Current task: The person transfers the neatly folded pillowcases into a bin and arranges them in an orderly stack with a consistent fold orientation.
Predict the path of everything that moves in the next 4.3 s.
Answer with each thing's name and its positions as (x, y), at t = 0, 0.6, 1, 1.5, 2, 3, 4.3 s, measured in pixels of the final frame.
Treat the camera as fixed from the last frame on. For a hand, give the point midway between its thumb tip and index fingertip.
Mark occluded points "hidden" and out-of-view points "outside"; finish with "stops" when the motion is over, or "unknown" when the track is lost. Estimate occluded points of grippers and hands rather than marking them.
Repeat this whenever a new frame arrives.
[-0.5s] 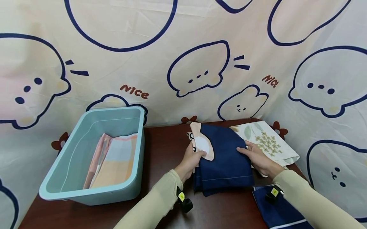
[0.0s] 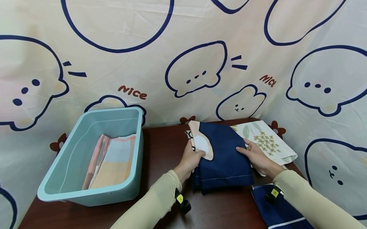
navy pillowcase with peach cartoon print: (221, 156) (219, 155) (219, 153) (219, 151) (216, 150) (207, 147) (191, 147)
left hand: (196, 144) (193, 143) (191, 140) (190, 138) (188, 135) (180, 130) (163, 129)
right hand: (232, 142) (233, 141) (233, 139) (233, 137) (230, 136) (220, 133) (206, 133)

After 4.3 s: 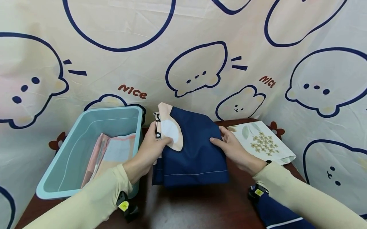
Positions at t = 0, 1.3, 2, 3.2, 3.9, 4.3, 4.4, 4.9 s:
navy pillowcase with peach cartoon print: (190, 146) (173, 142) (162, 139) (136, 136) (122, 134) (113, 134) (111, 133) (103, 136)
left hand: (163, 129) (146, 121) (134, 119) (109, 114) (94, 110) (89, 109) (87, 108) (81, 109)
right hand: (206, 133) (191, 128) (182, 125) (163, 118) (150, 117) (142, 118) (141, 119) (134, 121)

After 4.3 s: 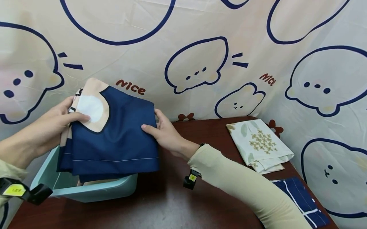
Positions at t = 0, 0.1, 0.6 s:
navy pillowcase with peach cartoon print: (110, 131) (108, 131) (100, 134)
left hand: (84, 105) (83, 105) (77, 106)
right hand: (140, 116) (139, 116) (132, 118)

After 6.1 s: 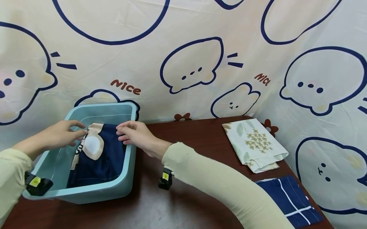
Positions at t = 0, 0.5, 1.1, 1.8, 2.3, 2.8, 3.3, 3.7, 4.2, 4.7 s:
right hand: (114, 129) (119, 133) (129, 136) (146, 141) (154, 149) (162, 153) (172, 154) (179, 154) (187, 156) (196, 162)

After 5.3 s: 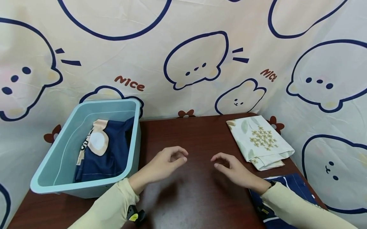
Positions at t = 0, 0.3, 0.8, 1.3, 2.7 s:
left hand: (184, 158) (184, 160) (188, 171) (192, 173) (226, 190)
right hand: (208, 163) (212, 162) (222, 169) (232, 172) (271, 169)

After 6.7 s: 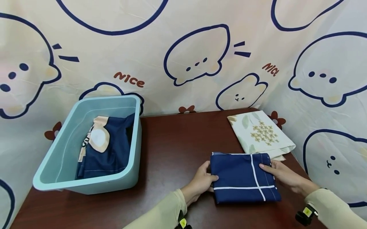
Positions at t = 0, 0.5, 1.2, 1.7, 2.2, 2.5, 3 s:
navy pillowcase with white grid lines: (244, 177) (235, 176) (226, 168) (223, 167) (219, 164) (216, 162) (209, 162)
left hand: (215, 171) (206, 168) (198, 160) (194, 158) (190, 155) (186, 153) (179, 153)
right hand: (255, 166) (247, 163) (242, 159) (239, 158) (234, 155) (230, 153) (225, 151)

